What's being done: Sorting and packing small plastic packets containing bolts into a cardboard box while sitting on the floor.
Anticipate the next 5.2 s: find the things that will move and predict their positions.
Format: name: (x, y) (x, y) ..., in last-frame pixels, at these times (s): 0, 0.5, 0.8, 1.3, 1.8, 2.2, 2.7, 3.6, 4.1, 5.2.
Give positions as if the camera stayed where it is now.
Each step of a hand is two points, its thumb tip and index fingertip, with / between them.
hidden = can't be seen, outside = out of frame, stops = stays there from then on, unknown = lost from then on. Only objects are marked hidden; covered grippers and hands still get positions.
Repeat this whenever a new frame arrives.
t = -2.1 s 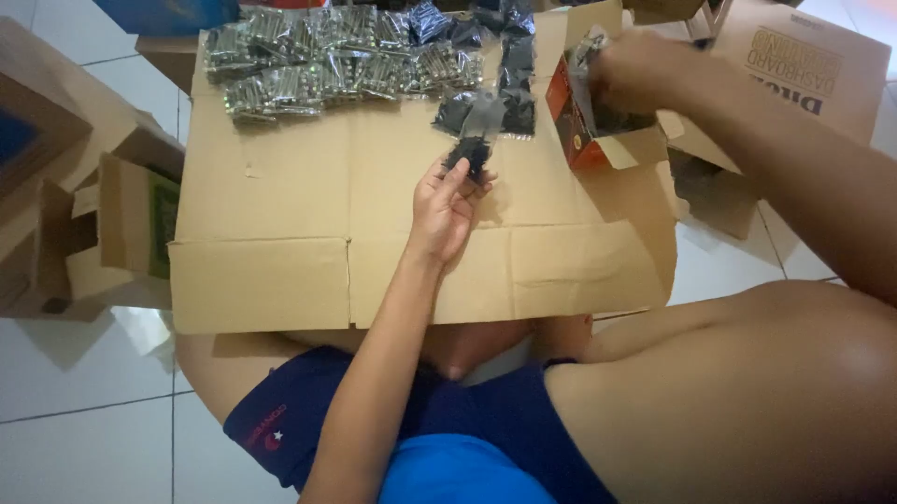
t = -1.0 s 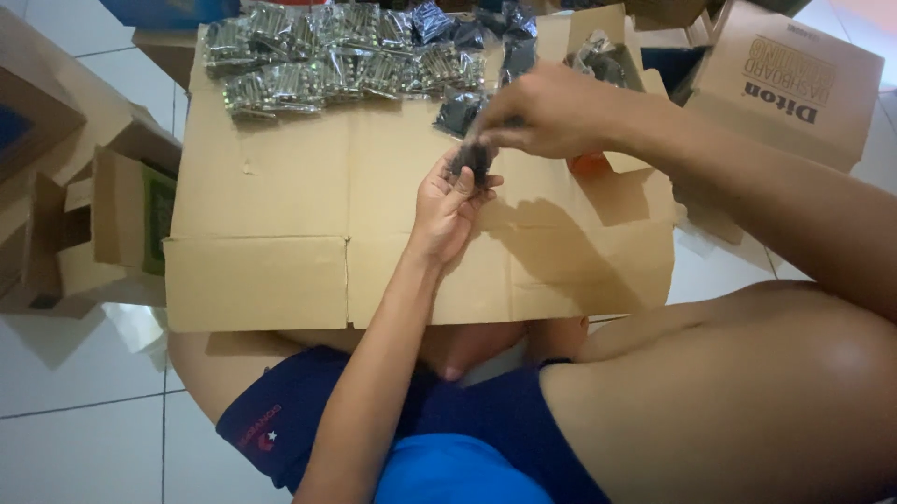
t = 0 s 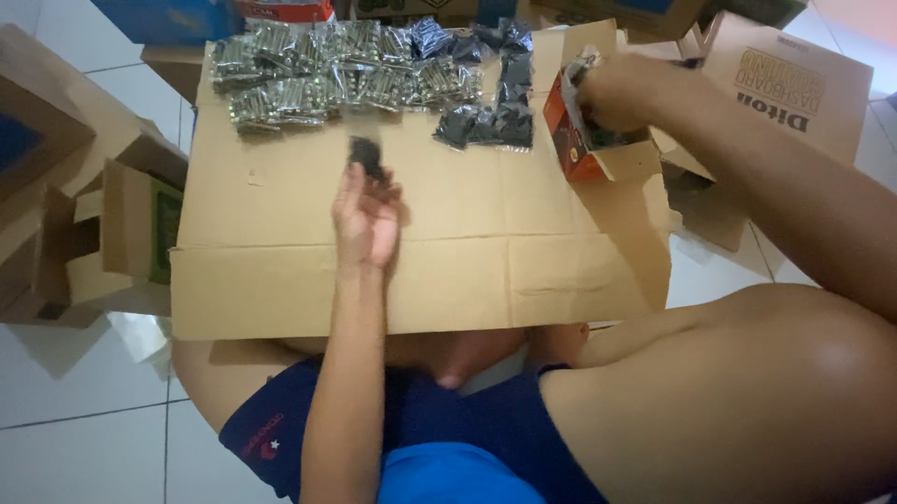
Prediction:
small clear plastic packet of black bolts: (364, 150) (339, 149) (341, 149) (343, 147) (474, 150) (467, 154) (473, 156) (415, 150) (309, 149) (319, 154)
left hand: (357, 171)/(365, 159) (331, 170)/(345, 157) (332, 169)/(347, 154) (334, 168)/(350, 152) (461, 167)/(465, 145) (457, 170)/(465, 154) (461, 174)/(468, 156) (400, 159)/(404, 148) (303, 168)/(310, 159) (310, 170)/(315, 161)
right hand: (600, 109)/(594, 109) (601, 116)/(607, 111) (598, 121)/(605, 113) (596, 113)/(598, 103) (521, 91)/(505, 85) (491, 127)/(488, 127) (496, 146)/(486, 142) (556, 60)/(551, 53) (601, 121)/(596, 120) (594, 115)/(593, 115)

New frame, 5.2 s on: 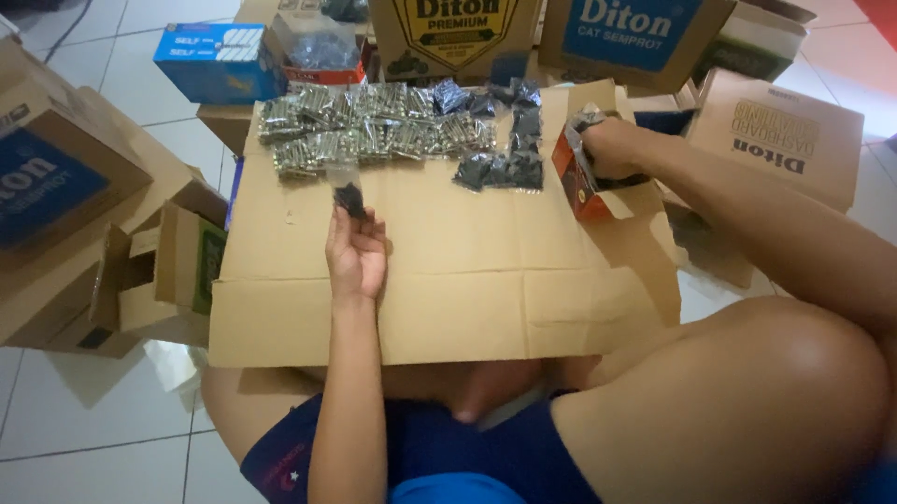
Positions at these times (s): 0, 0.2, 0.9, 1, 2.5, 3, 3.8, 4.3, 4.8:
small clear plastic packet of black bolts: (348, 193) (394, 191) (486, 199) (487, 199) (385, 201) (347, 197) (346, 198) (473, 204) (490, 202)
left hand: (339, 207)/(343, 199) (387, 207)/(392, 190) (475, 213)/(476, 197) (476, 212)/(477, 196) (376, 208)/(378, 197) (341, 215)/(342, 206) (341, 215)/(341, 206) (466, 213)/(462, 195) (479, 215)/(478, 193)
right hand: (596, 162)/(595, 162) (600, 138)/(592, 127) (506, 166)/(500, 171) (507, 178)/(498, 177) (601, 153)/(592, 150) (593, 171)/(592, 169) (598, 159)/(595, 163) (571, 109)/(568, 105) (528, 173)/(518, 176)

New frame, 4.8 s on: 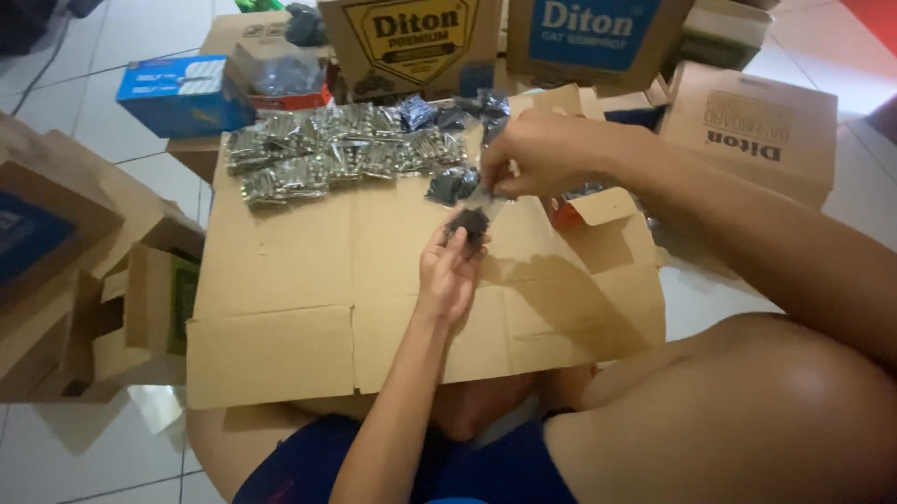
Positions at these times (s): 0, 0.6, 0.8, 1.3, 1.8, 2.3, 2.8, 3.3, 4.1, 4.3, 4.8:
small clear plastic packet of black bolts: (471, 218) (467, 216) (469, 219) (422, 216) (292, 222) (307, 222) (309, 223) (315, 220) (451, 214) stops
left hand: (462, 232)/(460, 208) (454, 227)/(459, 210) (456, 225)/(461, 211) (411, 231)/(419, 214) (286, 243)/(295, 237) (300, 239)/(305, 230) (300, 242)/(315, 233) (307, 238)/(317, 225) (439, 229)/(441, 205) stops
right hand: (506, 189)/(496, 192) (489, 205)/(478, 198) (488, 208)/(474, 208) (516, 128)/(507, 127) (577, 174)/(575, 174) (577, 168)/(581, 169) (577, 164)/(583, 162) (583, 150)/(579, 143) (479, 184)/(467, 182) (466, 200)/(466, 216) (476, 215)/(459, 219)

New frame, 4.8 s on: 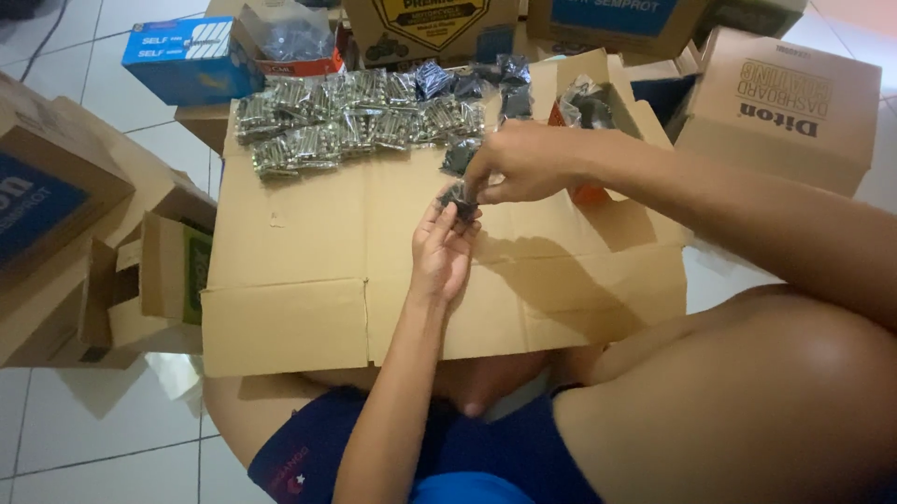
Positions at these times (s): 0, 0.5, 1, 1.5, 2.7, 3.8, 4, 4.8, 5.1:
small clear plastic packet of black bolts: (458, 199) (458, 195) (357, 196) (285, 212) (303, 208) (302, 211) (304, 211) (427, 201) (493, 194)
left hand: (450, 206)/(453, 192) (445, 203)/(451, 191) (348, 213)/(363, 198) (283, 228)/(287, 218) (298, 227)/(303, 216) (302, 231)/(308, 219) (301, 230)/(306, 220) (417, 216)/(422, 197) (479, 208)/(483, 184)
right hand: (490, 196)/(471, 199) (478, 185)/(461, 187) (600, 124)/(607, 123) (600, 142)/(599, 140) (595, 150)/(606, 151) (602, 147)/(622, 144) (597, 153)/(611, 150) (549, 115)/(540, 108) (527, 166)/(515, 163)

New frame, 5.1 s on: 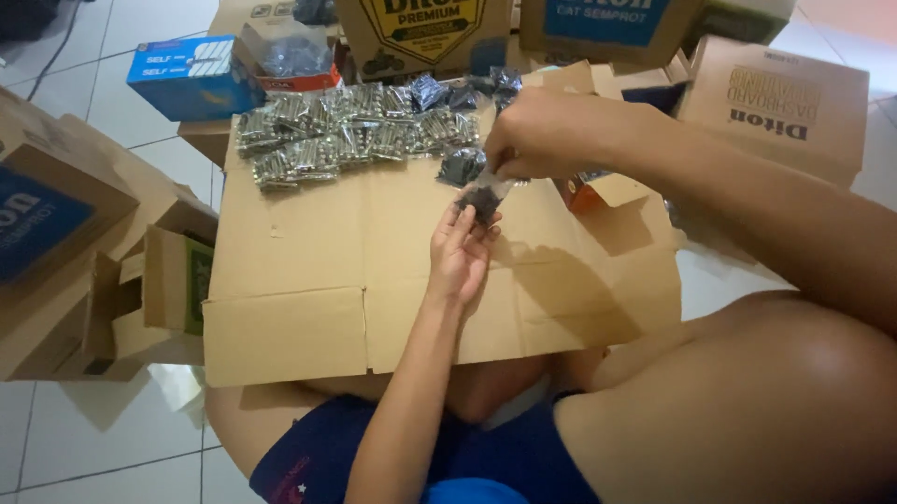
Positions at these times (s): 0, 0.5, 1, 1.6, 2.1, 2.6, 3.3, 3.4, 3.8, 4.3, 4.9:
small clear plastic packet of black bolts: (482, 199) (482, 198) (471, 201) (327, 204) (331, 209) stops
left hand: (469, 212)/(473, 189) (469, 212)/(476, 192) (459, 208)/(464, 197) (318, 216)/(328, 207) (323, 226)/(323, 216) (324, 228)/(325, 218) (326, 228)/(335, 214) (326, 228)/(334, 212) (326, 226)/(327, 217) stops
right hand: (513, 171)/(501, 167) (494, 168)/(485, 159) (487, 193)/(477, 194) (599, 134)/(590, 140) (598, 151)/(593, 152) (593, 153)/(595, 149) (599, 146)/(601, 141) (592, 153)/(594, 140) (589, 154)/(594, 149) (588, 159)/(598, 152) (590, 156)/(595, 145)

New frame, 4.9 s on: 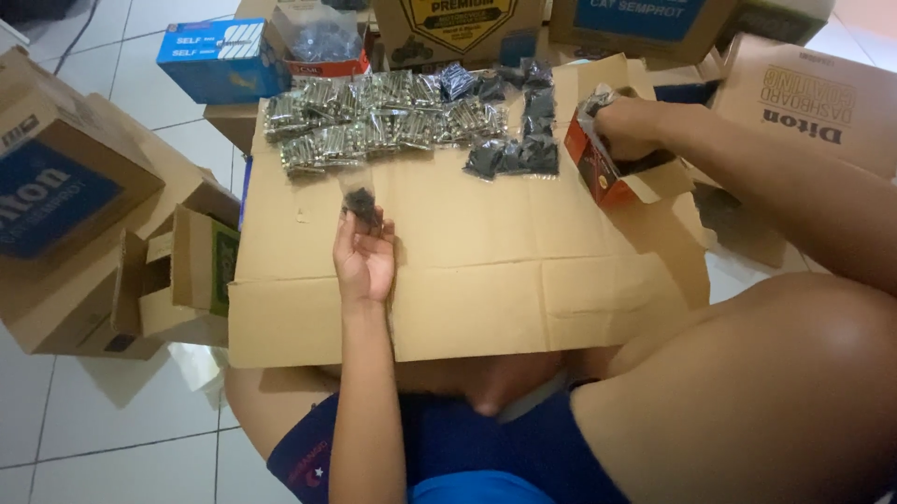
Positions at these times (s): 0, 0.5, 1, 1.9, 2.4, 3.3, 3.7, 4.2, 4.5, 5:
small clear plastic packet of black bolts: (359, 199) (358, 200) (394, 199) (498, 177) (499, 179) (391, 183) (415, 181) (419, 184) stops
left hand: (349, 214)/(351, 205) (349, 216)/(357, 200) (385, 214)/(388, 194) (482, 193)/(489, 176) (484, 195)/(494, 177) (384, 201)/(395, 185) (401, 200)/(412, 189) (405, 202)/(418, 190) stops
right hand: (614, 154)/(620, 143) (616, 151)/(626, 149) (616, 96)/(621, 91) (522, 126)/(523, 119) (519, 169)/(523, 161) (617, 133)/(609, 128) (615, 143)/(619, 135) (621, 142)/(624, 141) (621, 153)/(624, 144) (622, 149)/(615, 146)

